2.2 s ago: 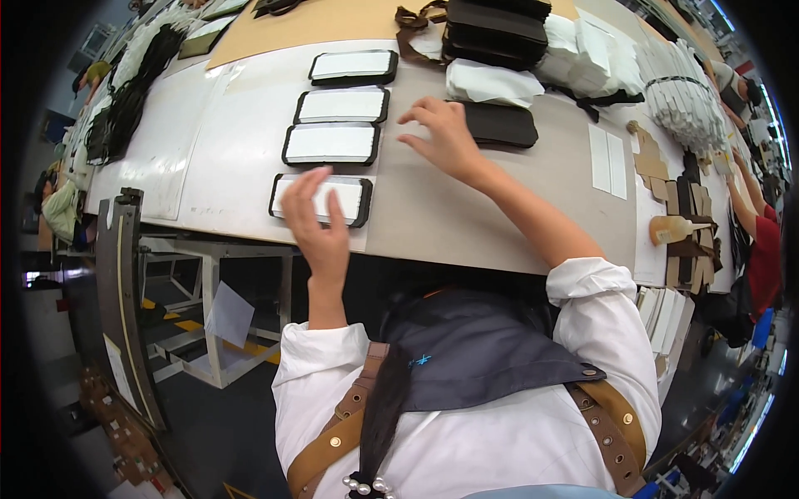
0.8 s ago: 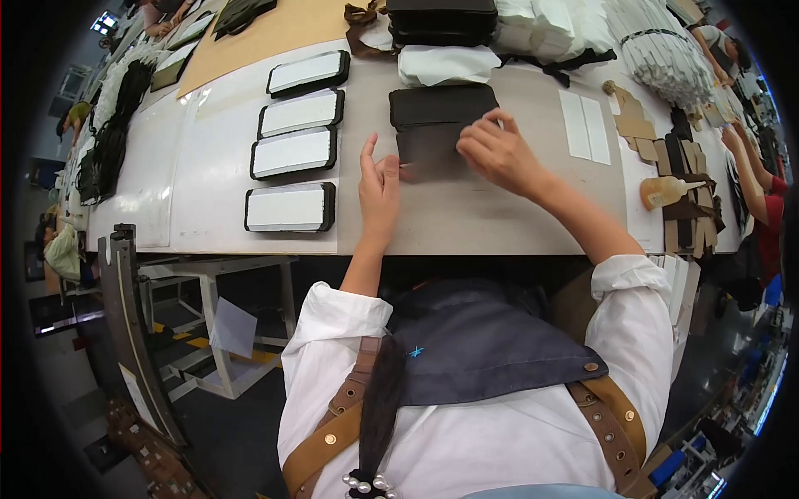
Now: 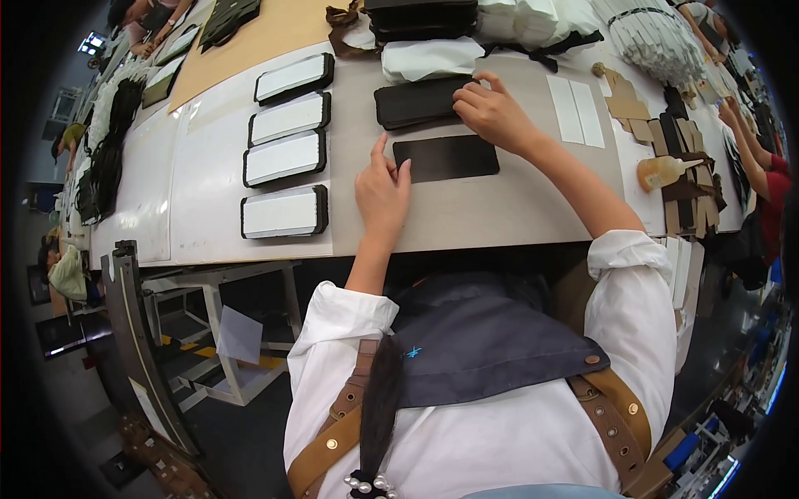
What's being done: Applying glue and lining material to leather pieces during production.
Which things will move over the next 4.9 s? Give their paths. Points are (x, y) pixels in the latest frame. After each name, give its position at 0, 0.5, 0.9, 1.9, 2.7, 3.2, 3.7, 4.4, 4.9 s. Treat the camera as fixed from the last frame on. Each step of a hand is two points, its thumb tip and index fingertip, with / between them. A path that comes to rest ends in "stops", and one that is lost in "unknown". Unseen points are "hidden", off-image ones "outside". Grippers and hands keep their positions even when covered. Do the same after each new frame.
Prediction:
black leather piece: (426, 101) (442, 187) (449, 205) stops
amber glue squeeze bottle: (659, 172) (659, 172) (659, 172) (659, 172) (661, 165) (618, 141) (573, 138) (559, 144) (557, 148)
left hand: (407, 166)/(385, 137) (394, 166)/(385, 141) (398, 165)/(396, 142) (433, 205)/(425, 163) (420, 203)/(409, 175) (401, 189)/(402, 166) stops
right hand: (464, 109)/(464, 108) (486, 195)/(485, 193) (487, 227)/(486, 224) (450, 233)/(459, 171) (654, 177)/(643, 152) (632, 143)/(642, 126) (576, 139)/(599, 119) (568, 141)/(584, 133) (563, 145)/(583, 137)

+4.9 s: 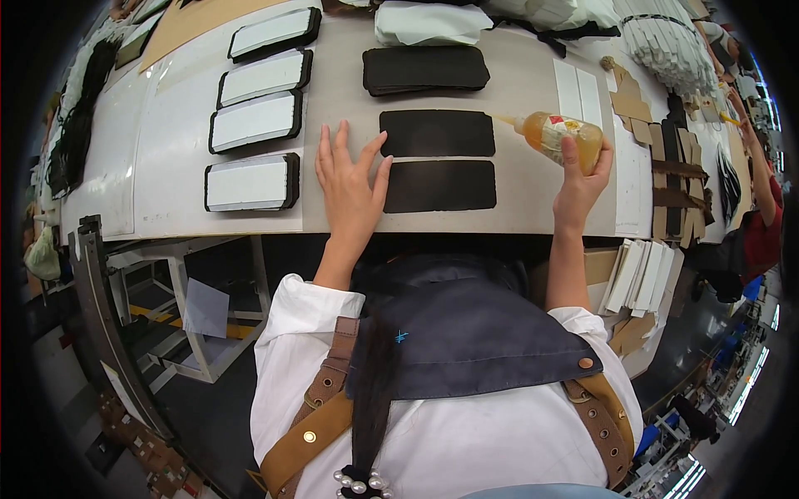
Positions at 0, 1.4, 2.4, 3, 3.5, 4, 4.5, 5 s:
amber glue squeeze bottle: (562, 140) (500, 131) (458, 82) (458, 112) (566, 93) (562, 99) (570, 134) (561, 194)
right hand: (566, 136)/(586, 129) (490, 137)/(532, 114) (466, 84)/(480, 46) (466, 116)/(473, 75) (578, 91)/(582, 68) (572, 98)/(577, 72) (582, 131)/(584, 102) (563, 199)/(595, 183)

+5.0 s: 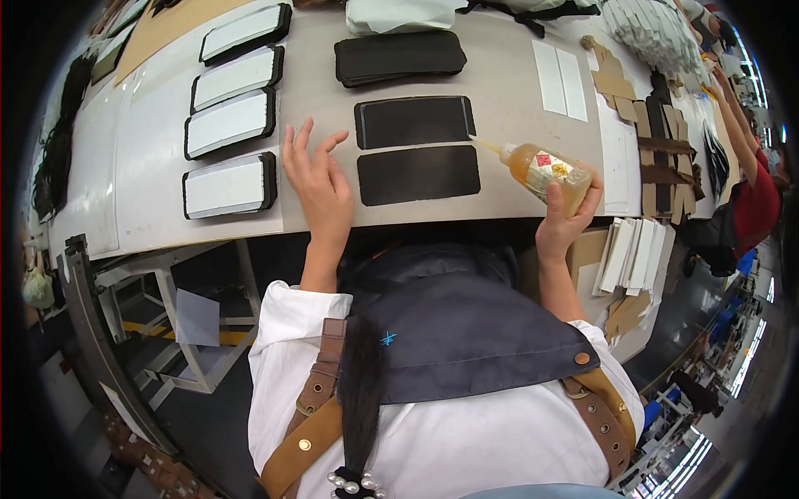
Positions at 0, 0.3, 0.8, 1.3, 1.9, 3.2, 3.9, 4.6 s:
amber glue squeeze bottle: (547, 175) (533, 179) (468, 182) (504, 153) (543, 190) (419, 125) (410, 152) (551, 128)
right hand: (549, 180)/(581, 162) (527, 186)/(567, 165) (457, 196)/(507, 159) (526, 161)/(543, 135) (545, 197)/(578, 180) (465, 126)/(472, 74) (453, 158)/(452, 100) (570, 135)/(573, 95)

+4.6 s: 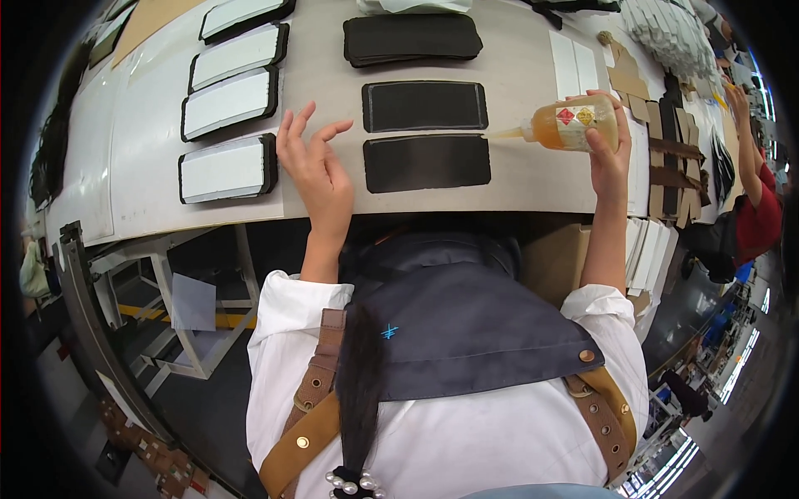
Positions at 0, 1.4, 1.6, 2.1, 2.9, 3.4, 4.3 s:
amber glue squeeze bottle: (572, 124) (554, 236) (537, 239) (477, 237) (660, 158) (656, 164) (656, 164)
white lining sheet: (415, 5) (415, 5) (415, 5) (415, 5) (415, 5) (415, 5) (416, 138)
left hand: (324, 149)/(348, 128) (322, 147)/(347, 124) (322, 147)/(348, 125) (326, 144)/(351, 124) (320, 145)/(345, 126) (322, 145)/(345, 126) (369, 144)/(368, 122)
right hand: (586, 131)/(590, 91) (551, 248)/(588, 221) (527, 254)/(573, 222) (462, 262)/(513, 213) (657, 157)/(651, 138) (543, 11)/(529, 4) (477, 132)/(466, 88)

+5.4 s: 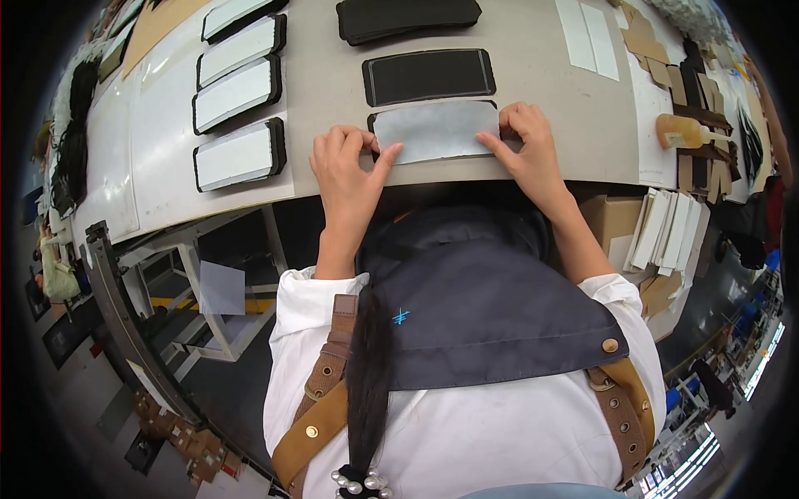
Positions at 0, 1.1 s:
left hand: (397, 150)/(372, 151) (384, 139)/(370, 142)

